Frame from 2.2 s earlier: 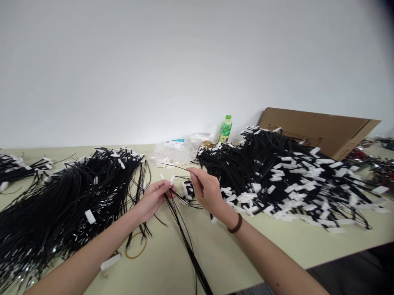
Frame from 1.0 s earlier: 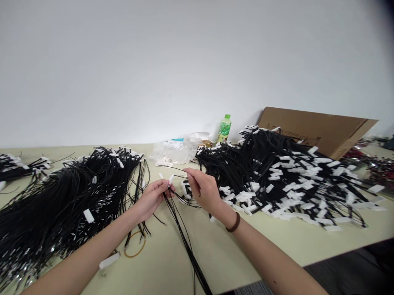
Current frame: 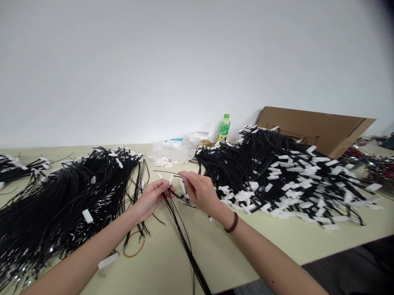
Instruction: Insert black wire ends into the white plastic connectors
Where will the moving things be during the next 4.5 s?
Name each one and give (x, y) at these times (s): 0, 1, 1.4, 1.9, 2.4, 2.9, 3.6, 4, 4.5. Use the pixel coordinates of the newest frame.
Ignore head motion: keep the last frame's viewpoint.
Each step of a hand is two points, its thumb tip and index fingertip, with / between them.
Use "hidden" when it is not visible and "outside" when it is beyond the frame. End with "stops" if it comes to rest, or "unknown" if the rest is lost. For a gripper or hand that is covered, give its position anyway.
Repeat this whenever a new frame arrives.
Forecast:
bundle of black wires: (182, 232) (181, 231) (178, 225) (175, 222) (175, 224) (171, 227) (176, 222) (177, 222) (175, 218)
left hand: (171, 182)/(172, 188) (170, 182)/(171, 187) (169, 181)/(170, 186) (168, 181)/(169, 186) (169, 181)/(168, 187) (168, 182)/(169, 188) (168, 182)/(167, 188) (168, 181)/(167, 186) (164, 179)/(165, 183)
right hand: (185, 181)/(179, 176) (189, 178)/(182, 172) (210, 161)/(207, 157) (232, 145)/(232, 147) (222, 134)/(222, 136) (244, 94)/(238, 99) (203, 163)/(197, 158) (204, 167)/(199, 162) (226, 154)/(222, 155)

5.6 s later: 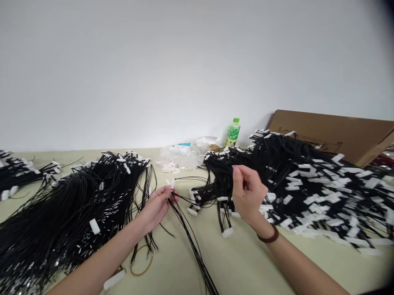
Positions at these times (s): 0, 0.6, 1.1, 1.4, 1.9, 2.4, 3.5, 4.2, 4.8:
bundle of black wires: (187, 232) (189, 231) (191, 232) (190, 236) (191, 235) (190, 235) (190, 240) stops
white plastic connector: (172, 184) (172, 184) (177, 185) (181, 189) (182, 190) (182, 190) (186, 196) (179, 187) (179, 187)
left hand: (173, 186)/(174, 190) (173, 186)/(173, 189) (176, 189)/(177, 192) (181, 193)/(180, 198) (181, 193)/(181, 199) (183, 193)/(182, 201) (188, 200)/(187, 208) (180, 190)/(180, 195) (179, 190)/(180, 195)
right hand: (235, 172)/(233, 169) (261, 164)/(257, 165) (224, 173)/(219, 171) (203, 189)/(202, 193) (198, 194)/(200, 200) (199, 193)/(199, 198) (196, 199)/(193, 200) (194, 202)/(187, 197) (189, 209)/(181, 210)

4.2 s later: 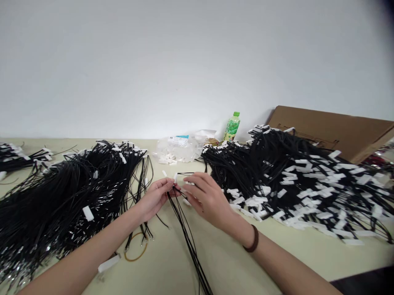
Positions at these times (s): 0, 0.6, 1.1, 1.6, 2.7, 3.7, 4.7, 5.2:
white plastic connector: (175, 178) (175, 178) (174, 177) (175, 177) (175, 178) (182, 187) (179, 180) (178, 180)
left hand: (176, 181)/(177, 186) (176, 181)/(176, 186) (174, 181)/(175, 185) (175, 182)/(175, 187) (176, 182)/(175, 188) (183, 190)/(181, 199) (179, 184)/(179, 190) (178, 183)/(178, 190)
right hand: (190, 193)/(183, 188) (185, 200)/(176, 201) (220, 161)/(215, 162) (201, 179)/(197, 180) (199, 181)/(195, 182) (192, 191)/(192, 196) (183, 207)/(175, 209) (195, 183)/(187, 185)

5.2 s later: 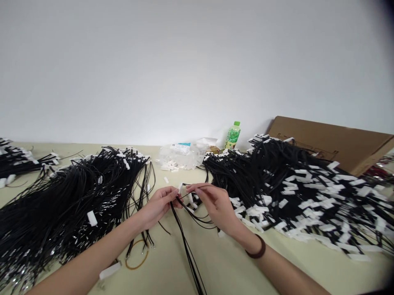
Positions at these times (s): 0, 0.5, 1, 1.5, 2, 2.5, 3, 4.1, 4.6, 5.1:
right hand: (198, 190)/(189, 192) (228, 167)/(223, 170) (220, 171)/(216, 172) (213, 176)/(208, 176) (213, 177)/(208, 177) (210, 180)/(205, 179) (209, 181)/(203, 181) (204, 186)/(198, 186) stops

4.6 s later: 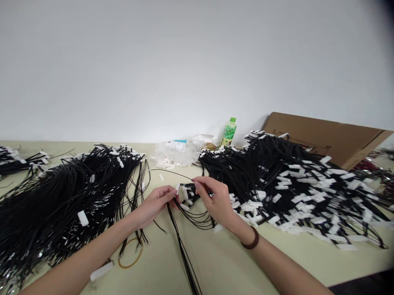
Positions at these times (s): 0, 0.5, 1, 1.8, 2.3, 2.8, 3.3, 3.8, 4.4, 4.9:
bundle of black wires: (179, 235) (179, 235) (178, 235) (178, 236) (178, 236) (179, 236) (179, 235) (178, 233) (177, 226) (177, 226)
right hand: (197, 184)/(192, 184) (198, 184)/(193, 183) (198, 184)/(192, 183) (197, 185)/(192, 184) (196, 187)/(190, 186) (195, 189)/(188, 188) (207, 181)/(201, 177) (235, 165)/(232, 165) (272, 152)/(266, 153) (235, 161)/(232, 158)

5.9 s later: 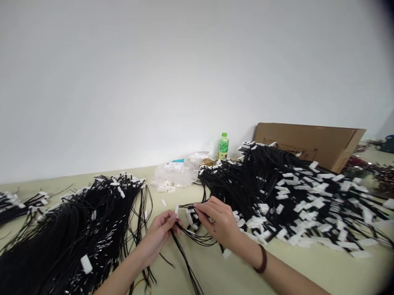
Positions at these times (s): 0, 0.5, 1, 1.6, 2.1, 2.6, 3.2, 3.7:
bundle of black wires: (183, 254) (179, 248) (185, 258) (189, 265) (190, 264) (185, 250) stops
right hand: (199, 211)/(193, 210) (202, 207)/(198, 205) (197, 210)/(194, 210) (195, 211)/(193, 211) (202, 201)/(198, 202) (199, 208)/(193, 208) (197, 210)/(193, 213) (197, 211)/(200, 216)

